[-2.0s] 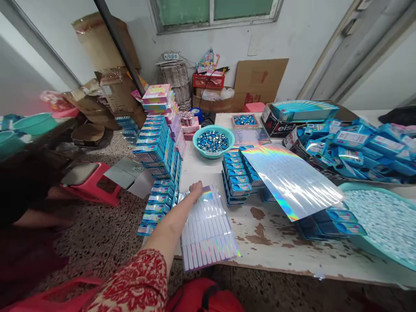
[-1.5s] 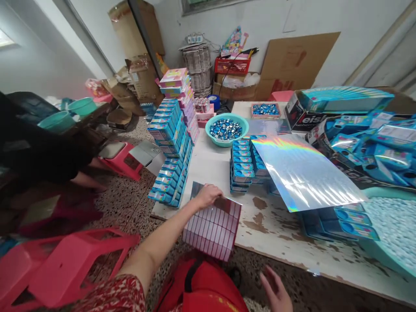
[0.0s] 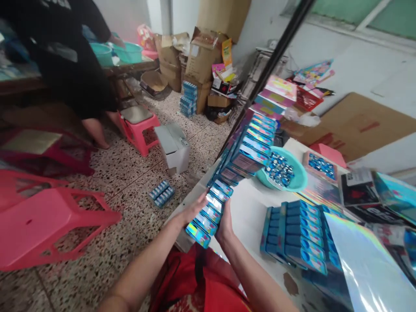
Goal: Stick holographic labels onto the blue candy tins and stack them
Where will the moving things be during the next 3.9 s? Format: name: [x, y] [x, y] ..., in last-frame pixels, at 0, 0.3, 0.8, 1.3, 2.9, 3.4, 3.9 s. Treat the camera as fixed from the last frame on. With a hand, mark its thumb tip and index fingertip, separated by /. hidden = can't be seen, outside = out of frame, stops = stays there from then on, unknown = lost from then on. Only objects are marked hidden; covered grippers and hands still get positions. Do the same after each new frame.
pack of blue candy tins: [209, 214] [217, 229] [208, 219] [209, 217] [208, 211] [206, 214] [207, 207]
left hand: [207, 195]/[213, 190] [218, 217]/[213, 199] [206, 206]/[204, 192] [206, 204]/[205, 192] [206, 202]/[205, 191] [202, 198]/[205, 191] [201, 223]/[203, 208]

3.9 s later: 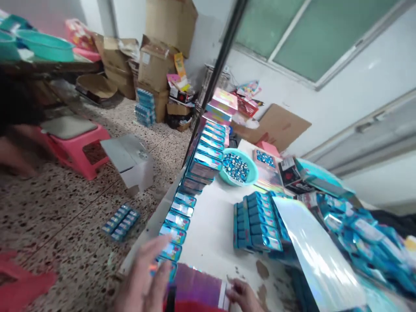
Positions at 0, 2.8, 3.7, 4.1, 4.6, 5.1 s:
holographic label sheet: [200, 288] outside stops
small holographic label: hidden hidden hidden outside [294, 302] [283, 255]
right hand: [226, 290]/[231, 299] [274, 272]/[262, 258] outside/[246, 311] outside [285, 297]/[285, 305] [271, 255]/[272, 258]

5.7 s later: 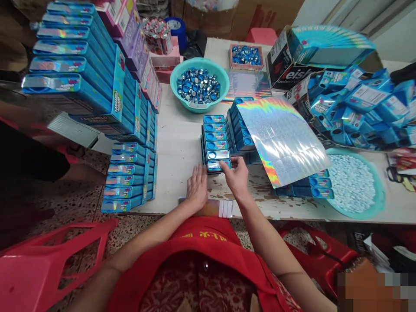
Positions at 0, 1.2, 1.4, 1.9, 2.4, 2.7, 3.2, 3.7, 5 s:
small holographic label: hidden [219, 212] [221, 205] [213, 153] stops
small holographic label: hidden hidden hidden hidden hidden hidden hidden [214, 207] [213, 145]
left hand: [201, 185]/[204, 166] [212, 196]/[213, 199] [219, 205]/[224, 203] [203, 155]/[205, 153] [199, 164]/[203, 153] [200, 181]/[201, 171] [207, 198]/[206, 202] [207, 197]/[206, 201] [200, 159]/[203, 144]
right hand: [221, 161]/[229, 159] [222, 209]/[224, 213] [226, 207]/[229, 211] [217, 153]/[220, 156] [218, 151]/[227, 150] [231, 158]/[235, 155] [215, 206]/[212, 198] [214, 207]/[214, 210] [217, 142]/[226, 141]

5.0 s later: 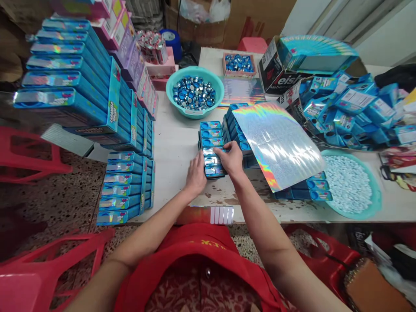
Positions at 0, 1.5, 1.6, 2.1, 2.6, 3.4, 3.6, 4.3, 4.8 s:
small holographic label: hidden [214, 214] [215, 205] [208, 143] [210, 143] stops
small holographic label: hidden hidden hidden hidden hidden hidden hidden [210, 180] [207, 134]
left hand: [199, 166]/[202, 151] [212, 212]/[215, 209] [212, 206]/[213, 211] [201, 143]/[201, 140] [200, 161]/[202, 146] [199, 205]/[199, 208] [199, 203]/[200, 207] [203, 181]/[206, 183] [199, 134]/[201, 132]
right hand: [216, 148]/[224, 148] [218, 211]/[219, 215] [219, 202]/[220, 205] [213, 140]/[215, 141] [215, 139]/[225, 139] [204, 214]/[201, 204] [206, 217]/[203, 210] [215, 178]/[216, 180] [213, 133]/[215, 132]

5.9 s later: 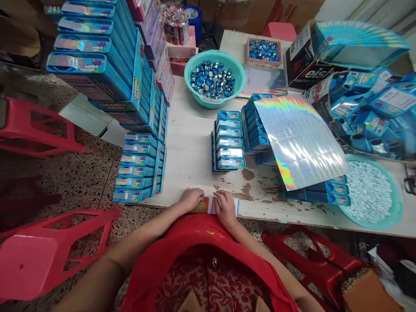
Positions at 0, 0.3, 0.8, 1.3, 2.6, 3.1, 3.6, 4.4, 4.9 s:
pack of blue candy tins: [230, 140] [230, 140] [230, 140] [230, 140] [230, 140] [229, 143] [136, 192] [108, 169] [109, 163]
small holographic label: hidden hidden hidden [209, 207] [224, 116] hidden hidden hidden hidden
left hand: [203, 197]/[204, 198] [202, 195]/[202, 198] [203, 193]/[202, 197] [203, 192]/[203, 196] [214, 120]/[215, 118] unknown
right hand: [216, 198]/[212, 193] [209, 203]/[206, 195] [210, 204]/[205, 195] [209, 203]/[211, 207] [231, 113]/[235, 110] [238, 119]/[226, 124] unknown

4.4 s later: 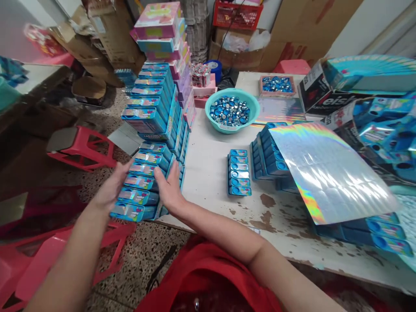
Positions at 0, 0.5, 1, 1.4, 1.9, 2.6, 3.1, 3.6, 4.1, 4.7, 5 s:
small holographic label: hidden hidden hidden [218, 231] [237, 195] [241, 187] stops
small holographic label: hidden hidden hidden hidden hidden hidden hidden hidden [215, 230] [238, 180] [239, 180]
left hand: [122, 162]/[140, 161] [215, 218]/[217, 216] [214, 214]/[214, 218] [215, 213]/[215, 216] [233, 197]/[233, 198] [227, 201]/[229, 193] [209, 215]/[211, 216] [209, 212]/[209, 216] [210, 210]/[211, 213] [230, 178]/[232, 177] [229, 182]/[230, 179]
right hand: [157, 168]/[174, 159] [230, 215]/[228, 212] [219, 226]/[216, 219] [220, 223]/[221, 228] [244, 194]/[245, 197] [251, 186]/[254, 186] [215, 223]/[214, 214] [215, 222]/[212, 214] [218, 223]/[219, 226] [243, 179]/[244, 181] [244, 179]/[249, 177]

